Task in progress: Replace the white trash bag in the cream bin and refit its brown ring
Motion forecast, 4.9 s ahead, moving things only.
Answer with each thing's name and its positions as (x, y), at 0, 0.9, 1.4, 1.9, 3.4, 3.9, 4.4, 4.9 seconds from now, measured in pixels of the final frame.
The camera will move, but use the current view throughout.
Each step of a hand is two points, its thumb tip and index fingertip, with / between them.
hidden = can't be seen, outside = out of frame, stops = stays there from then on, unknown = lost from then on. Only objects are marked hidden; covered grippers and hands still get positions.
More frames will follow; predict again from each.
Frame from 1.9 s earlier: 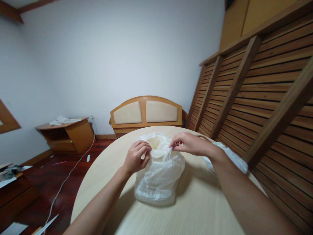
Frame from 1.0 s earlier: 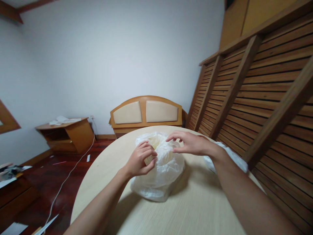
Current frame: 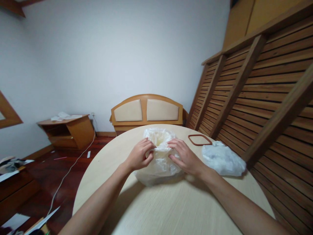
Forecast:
white plastic trash bag: (159, 163) (161, 157) (166, 161) (171, 161) (177, 165) (174, 165) (171, 167) (175, 169)
small cream bin: (158, 152) (160, 149) (165, 150) (168, 155) (172, 155) (170, 158) (168, 161) (168, 162)
left hand: (152, 153)/(156, 152) (156, 147)/(159, 147) (166, 161)/(170, 159) (176, 180)/(177, 177) (164, 158)/(160, 139) (161, 152)/(162, 143) (157, 156)/(163, 153) (160, 158)/(165, 156)
right hand: (170, 156)/(165, 147) (175, 149)/(170, 144) (176, 156)/(174, 156) (182, 143)/(179, 139) (184, 140)/(183, 138) (180, 146)/(177, 144) (175, 160)/(171, 147) (180, 147)/(173, 145)

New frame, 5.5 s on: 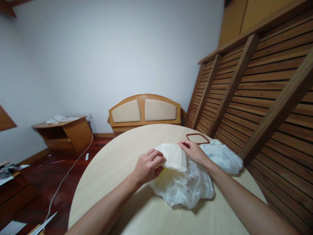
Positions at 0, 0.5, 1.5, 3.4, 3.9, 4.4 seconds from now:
white plastic trash bag: (180, 178) (169, 171) (166, 168) (167, 177) (165, 178) (164, 178)
small cream bin: (169, 168) (164, 161) (162, 157) (166, 163) (163, 160) (162, 158)
left hand: (160, 163)/(165, 162) (150, 151)/(152, 150) (156, 151)/(151, 141) (158, 153)/(159, 154) (153, 149)/(154, 150) (151, 147)/(151, 149)
right hand: (178, 143)/(177, 145) (172, 152)/(172, 145) (178, 147)/(172, 143) unknown

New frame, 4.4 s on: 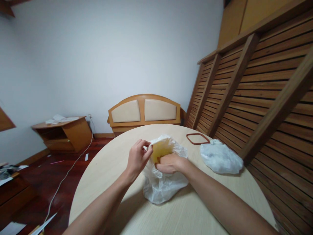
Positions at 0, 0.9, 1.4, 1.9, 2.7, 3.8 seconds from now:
white plastic trash bag: (164, 178) (165, 178) (165, 179) (162, 172) (170, 169) (173, 173)
small cream bin: (162, 157) (162, 158) (164, 157) (157, 153) (159, 152) (159, 155)
left hand: (151, 146)/(151, 148) (151, 146)/(151, 147) (154, 147)/(154, 149) (144, 140)/(144, 142) (147, 142)/(143, 137) (147, 143)/(148, 141)
right hand: (154, 164)/(160, 168) (156, 158)/(158, 158) (154, 170)/(155, 167) (165, 137)/(161, 135) (170, 136)/(167, 135) (165, 139)/(162, 140)

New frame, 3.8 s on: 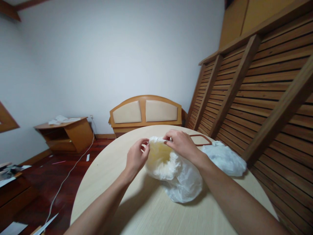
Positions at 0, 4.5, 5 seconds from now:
white plastic trash bag: (175, 175) (168, 174) (163, 169)
right hand: (167, 141)/(164, 141) (161, 160)/(160, 165) (167, 141)/(168, 139)

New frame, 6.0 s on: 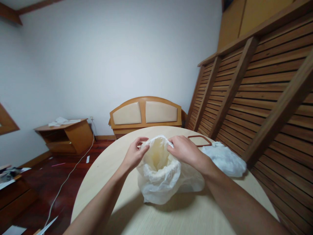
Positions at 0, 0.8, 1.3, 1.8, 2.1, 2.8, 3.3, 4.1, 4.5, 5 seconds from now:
white plastic trash bag: (164, 178) (164, 178) (163, 179) (162, 175) (162, 179) (163, 168) (166, 161) (169, 169) (170, 169) (168, 171)
small cream bin: (158, 161) (157, 162) (147, 164) (148, 161) (149, 163) (156, 155) (161, 149) (163, 152) stops
left hand: (150, 145)/(149, 141) (151, 144)/(150, 142) (148, 144)/(147, 141) (147, 143)/(146, 139) (149, 145)/(148, 142) (146, 143)/(145, 139) (158, 173)/(159, 165) (157, 163)/(162, 156) (160, 156)/(160, 142) (158, 157)/(160, 152)
right hand: (171, 146)/(169, 149) (164, 145)/(164, 148) (164, 145)/(161, 146) (166, 138)/(163, 135) (165, 158)/(156, 156) (168, 147)/(165, 146) (171, 145)/(167, 142) (169, 157)/(168, 140) (169, 155)/(165, 144) (169, 156)/(165, 147)

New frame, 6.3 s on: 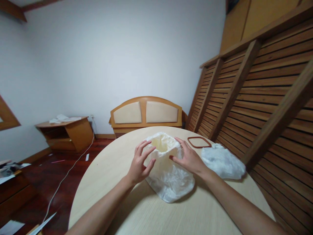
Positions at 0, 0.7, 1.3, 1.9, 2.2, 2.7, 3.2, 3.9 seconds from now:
white plastic trash bag: (168, 172) (160, 171) (158, 173) (159, 173) (159, 173) (159, 172) (162, 169) (160, 168)
left hand: (153, 159)/(156, 149) (152, 156)/(156, 145) (153, 156)/(154, 155) (153, 156)/(158, 153) (153, 157)/(156, 156) (155, 158)/(158, 148) (156, 157)/(157, 155) (146, 155)/(148, 154)
right hand: (171, 156)/(174, 138) (168, 156)/(166, 150) (171, 156)/(167, 155) (170, 156)/(166, 153) (171, 157)/(166, 152) (165, 160)/(160, 155) (171, 156)/(167, 144) (168, 158)/(171, 140)

